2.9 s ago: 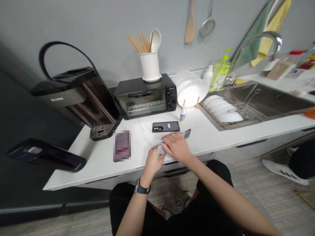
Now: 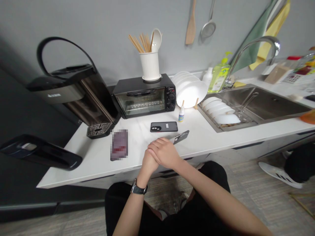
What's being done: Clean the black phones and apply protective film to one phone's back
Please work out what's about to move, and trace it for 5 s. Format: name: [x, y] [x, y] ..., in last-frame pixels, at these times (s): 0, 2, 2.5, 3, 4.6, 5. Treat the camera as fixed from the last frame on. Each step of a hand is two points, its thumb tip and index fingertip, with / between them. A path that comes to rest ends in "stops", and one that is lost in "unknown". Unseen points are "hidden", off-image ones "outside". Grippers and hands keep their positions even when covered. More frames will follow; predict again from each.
black smartphone: [173, 141] [173, 139] [172, 140] [172, 139] [176, 130] [174, 133]
light gray cleaning cloth: hidden [189, 127] [171, 136] [156, 146] [185, 123] [173, 126]
left hand: [160, 151]/[163, 150] [164, 149]/[165, 143] [161, 150]/[164, 147] [159, 151]/[162, 149] [173, 134]/[175, 131] [174, 138]/[175, 135]
right hand: [150, 149]/[152, 149] [176, 128]/[176, 135] [164, 136]/[166, 141] [153, 146]/[154, 147] [161, 131]/[160, 132] [168, 124]/[167, 128]

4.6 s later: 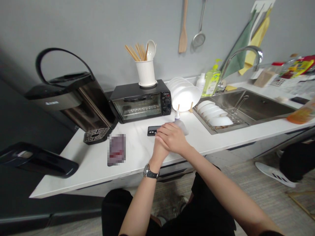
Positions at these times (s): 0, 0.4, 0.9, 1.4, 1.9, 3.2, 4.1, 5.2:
black smartphone: [172, 133] [170, 136] [170, 135] [170, 135] [171, 135] [172, 135] [171, 136] [173, 140]
light gray cleaning cloth: [180, 127] [169, 130] [168, 128] [169, 128] [169, 128] [181, 127] [180, 126] [182, 133]
left hand: [169, 137]/[172, 134] [171, 141]/[171, 138] [170, 142]/[171, 143] [171, 142]/[172, 144] [172, 142]/[171, 143] [169, 144]/[170, 145] [169, 142]/[170, 145] [172, 143]/[172, 143]
right hand: [157, 134]/[157, 135] [164, 128]/[164, 131] [163, 127]/[166, 128] [164, 128]/[169, 129] [165, 129]/[167, 127] [162, 138]/[162, 140] [161, 135]/[159, 137] [185, 128]/[178, 127]

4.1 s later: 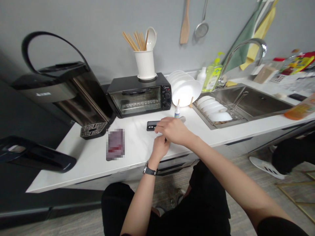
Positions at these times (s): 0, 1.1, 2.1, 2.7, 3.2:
black smartphone: [171, 131] [173, 135] [176, 136] [176, 135] hidden
light gray cleaning cloth: [181, 121] [182, 128] [183, 132] stops
right hand: [161, 130]/[159, 132] [185, 123]/[178, 122] [162, 144]/[160, 133] stops

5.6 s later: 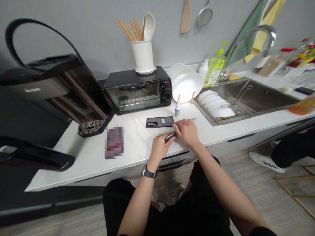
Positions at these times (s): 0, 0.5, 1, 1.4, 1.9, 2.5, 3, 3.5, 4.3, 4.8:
black smartphone: [176, 134] [176, 134] [175, 133] [174, 132] [175, 131] [175, 124] [174, 124] [173, 122] [171, 122] [170, 123]
light gray cleaning cloth: [190, 121] [188, 123] [180, 129] [185, 126] [167, 124] [180, 119] [190, 116] [184, 114] [176, 119] [169, 121]
right hand: [170, 126]/[171, 126] [168, 130]/[169, 127] [161, 138]/[161, 130] [163, 130]/[165, 129] [168, 125]/[160, 117] [171, 120]/[167, 115] [165, 125]/[166, 114] [161, 123]/[158, 113] [165, 122]/[168, 114] [164, 126]/[163, 116]

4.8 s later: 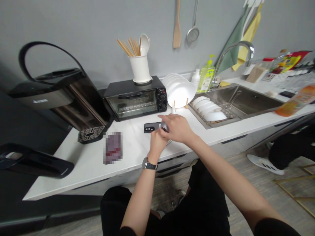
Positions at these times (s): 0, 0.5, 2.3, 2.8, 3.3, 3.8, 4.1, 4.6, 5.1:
black smartphone: [166, 128] [168, 127] hidden [168, 129] [166, 135] [163, 142] stops
light gray cleaning cloth: [164, 125] [176, 119] [177, 122] [177, 124] [176, 136] [184, 135] [183, 136] [186, 133] [157, 141]
right hand: [159, 130]/[159, 121] [157, 133]/[154, 128] [154, 137]/[155, 138] [153, 136]/[153, 137] [166, 124]/[158, 121] [188, 136]/[186, 126] [189, 136]/[184, 129] [191, 131]/[188, 126] [148, 156]/[146, 146]

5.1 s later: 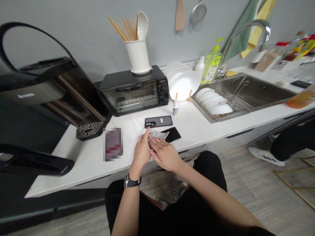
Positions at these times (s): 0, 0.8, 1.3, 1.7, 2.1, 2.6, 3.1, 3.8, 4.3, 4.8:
light gray cleaning cloth: [158, 136] [160, 141] [166, 133] [165, 141] [155, 136] [170, 132] [172, 134] [175, 133] [165, 143] [157, 144]
left hand: [151, 146]/[150, 127] [152, 148]/[148, 127] [157, 148]/[148, 126] [157, 149]/[149, 127] [156, 148]/[149, 127] [159, 148]/[151, 127] [159, 149]/[153, 128] [159, 149]/[153, 128] [157, 149]/[154, 129] [157, 150]/[154, 129]
right hand: [150, 153]/[148, 142] [153, 156]/[147, 150] [156, 146]/[158, 133] [165, 152]/[160, 142] [149, 151]/[149, 138] [166, 140]/[165, 131] [175, 141]/[169, 135] [175, 142]/[172, 133] [166, 154]/[161, 144] [153, 161]/[150, 147]

